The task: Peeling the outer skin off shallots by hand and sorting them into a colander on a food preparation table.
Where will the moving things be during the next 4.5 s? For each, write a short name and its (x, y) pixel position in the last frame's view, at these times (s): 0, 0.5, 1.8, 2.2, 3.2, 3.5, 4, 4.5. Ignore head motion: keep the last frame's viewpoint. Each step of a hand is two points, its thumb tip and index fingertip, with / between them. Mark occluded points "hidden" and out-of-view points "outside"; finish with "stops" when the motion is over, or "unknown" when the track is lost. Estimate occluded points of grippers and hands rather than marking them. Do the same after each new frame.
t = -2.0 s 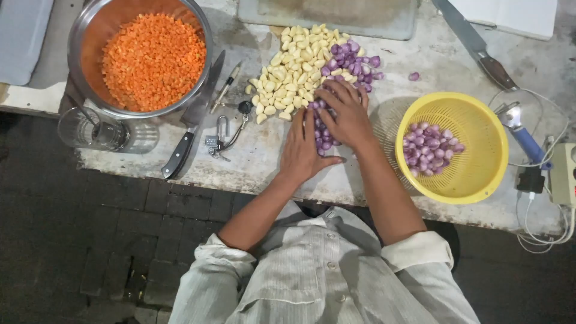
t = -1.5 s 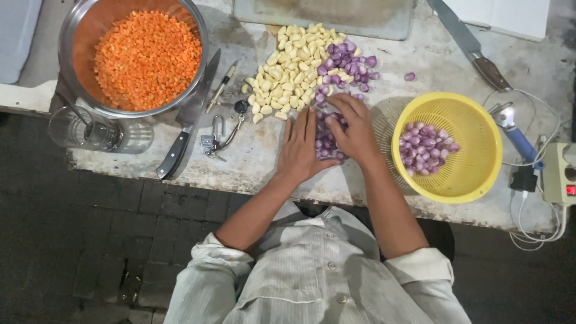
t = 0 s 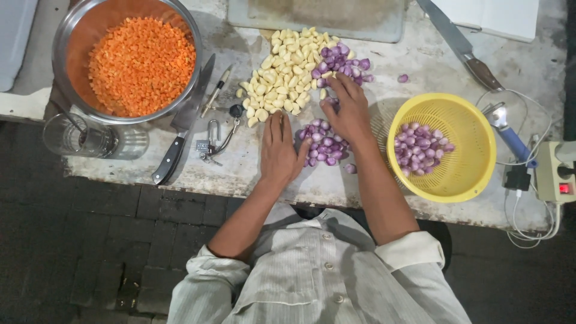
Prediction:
large handful of peeled shallots: (323, 144) (323, 144) (331, 136) (331, 132) (314, 135) (316, 134) (379, 127) (451, 152)
left hand: (310, 140)/(287, 117) (314, 148)/(300, 122) (338, 152)/(323, 118) (341, 141)/(326, 114) (317, 125)/(317, 121) (321, 124)/(321, 121) (393, 114)/(400, 108) (463, 141)/(462, 127)
right hand: (324, 103)/(329, 80) (332, 106)/(339, 91) (328, 146)/(336, 122) (329, 135)/(331, 114) (333, 120)/(327, 105) (335, 120)/(329, 104) (395, 113)/(389, 93) (480, 142)/(480, 125)

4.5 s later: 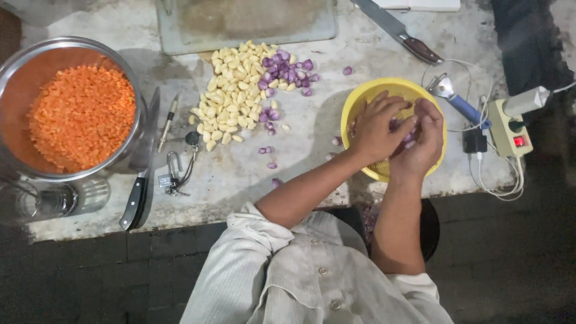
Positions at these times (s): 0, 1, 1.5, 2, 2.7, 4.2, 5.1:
small handful of peeled shallots: hidden hidden hidden hidden (291, 167) (291, 168) (290, 154)
left hand: (414, 120)/(410, 106) (270, 84)/(288, 66) (275, 81)/(292, 69) (302, 130)/(305, 126) (275, 119)/(278, 110) (292, 196)/(270, 141) (293, 161)/(283, 131)
right hand: (428, 118)/(425, 102) (309, 164)/(313, 139) (308, 165)/(314, 138) (307, 165)/(312, 139) (312, 167)/(312, 141) (318, 174)/(328, 146) (301, 149)/(292, 131)

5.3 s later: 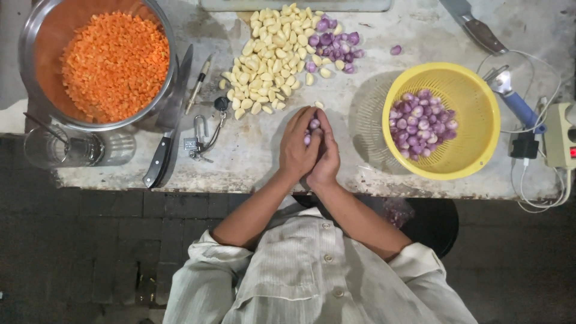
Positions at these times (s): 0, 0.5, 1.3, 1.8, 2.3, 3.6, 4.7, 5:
small handful of peeled shallots: (311, 130) (301, 137) (299, 141) (304, 140) (321, 134) hidden hidden hidden
handful of peeled shallots: (334, 44) (334, 44) (334, 44) (334, 44) (334, 44) (334, 44) (327, 34) (325, 33)
left hand: (319, 130)/(315, 107) (306, 136)/(304, 115) (296, 127)/(290, 116) (294, 128)/(291, 116) (322, 120)/(318, 105) (390, 73)/(383, 35) (300, 80)/(311, 63) (306, 85)/(319, 71)
right hand: (328, 131)/(320, 111) (341, 127)/(336, 104) (361, 135)/(368, 114) (368, 136)/(374, 115) (387, 131)/(391, 111) (449, 164)/(453, 112) (317, 42)/(330, 14) (306, 44)/(314, 16)

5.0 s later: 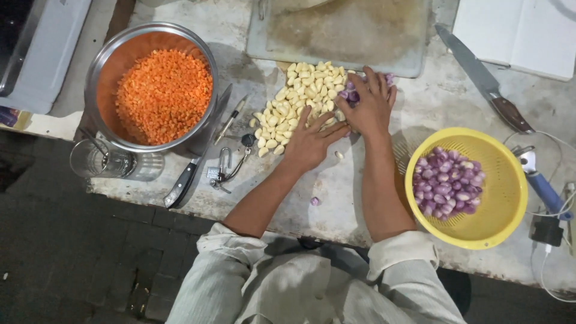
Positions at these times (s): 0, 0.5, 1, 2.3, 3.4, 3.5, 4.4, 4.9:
yellow plastic colander: (466, 187) (466, 187) (466, 187) (500, 179) (506, 177) stops
handful of peeled shallots: (357, 92) (351, 98) (363, 118) (368, 201) stops
few peeled garlic cloves: hidden hidden hidden (357, 187) (357, 187) (357, 187) (360, 183) (377, 188)
left hand: (333, 136)/(348, 126) (341, 140)/(341, 126) (337, 138)/(339, 129) (327, 175)/(330, 170) (331, 183)/(333, 177) (329, 184)/(332, 181) (348, 199)/(354, 191) (351, 185)/(359, 177)
right hand: (339, 100)/(350, 77) (335, 105)/(346, 86) (347, 114)/(351, 109) (404, 182)/(421, 163) (390, 136)/(386, 130) (387, 140)/(386, 133) (362, 196)/(358, 175) (370, 197)/(363, 181)

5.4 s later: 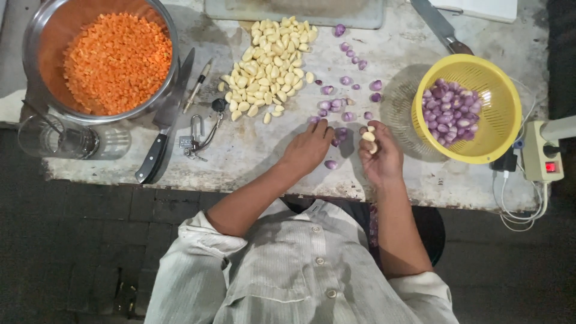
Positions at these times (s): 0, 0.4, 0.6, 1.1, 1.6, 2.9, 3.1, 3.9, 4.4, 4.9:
handful of peeled shallots: (338, 106) (338, 106) (338, 106) (338, 106) (329, 117) (355, 135) (365, 126) (379, 138) (372, 119) (365, 122)
few peeled garlic cloves: (370, 139) (307, 102) (287, 92) hidden hidden hidden hidden hidden hidden hidden
left hand: (323, 140)/(328, 132) (320, 141)/(325, 135) (320, 145)/(323, 137) (273, 120)/(290, 106) (292, 127)/(294, 111) (354, 179)/(337, 117) (358, 171)/(341, 112) (365, 173)/(367, 127) (344, 123)/(345, 106) (326, 115)/(325, 102)
right hand: (377, 130)/(371, 124) (310, 96)/(304, 86) (287, 97)/(278, 85) (328, 48)/(326, 38) (322, 112)/(318, 96) (363, 140)/(361, 121) (375, 112)/(376, 88) (352, 181)/(378, 127) (343, 131)/(348, 110) (339, 120)/(338, 104)

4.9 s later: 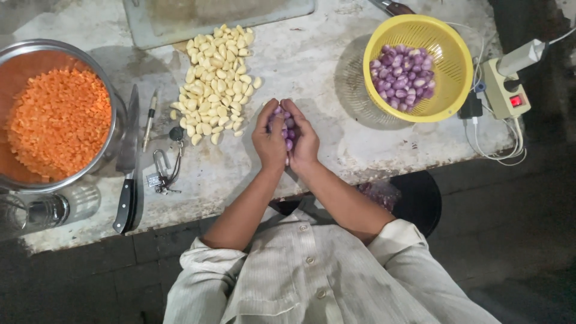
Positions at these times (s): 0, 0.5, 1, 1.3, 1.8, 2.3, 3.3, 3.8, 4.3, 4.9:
handful of peeled shallots: (285, 128) (323, 104) (428, 69) hidden hidden hidden hidden hidden hidden hidden
small dark purple shallot piece: hidden (276, 125) (276, 125) (276, 125) (276, 125) (276, 125) (276, 125) (276, 125) (299, 118) hidden
left hand: (280, 116)/(275, 103) (323, 75)/(324, 81) (429, 6)/outside (465, 54)/(476, 19) (337, 57)/(330, 58) (266, 150)/(270, 136) (277, 138)/(276, 123) (272, 139)/(264, 115) (299, 120)/(300, 117) (405, 72)/(410, 71)
right hand: (295, 116)/(289, 101) (343, 85)/(331, 76) (482, 37)/(470, 25) (517, 64)/(482, 38) (513, 80)/(505, 74) (422, 84)/(419, 80) (433, 74)/(437, 90) (415, 110)/(415, 104) (327, 159)/(325, 156) (330, 157)/(330, 156)

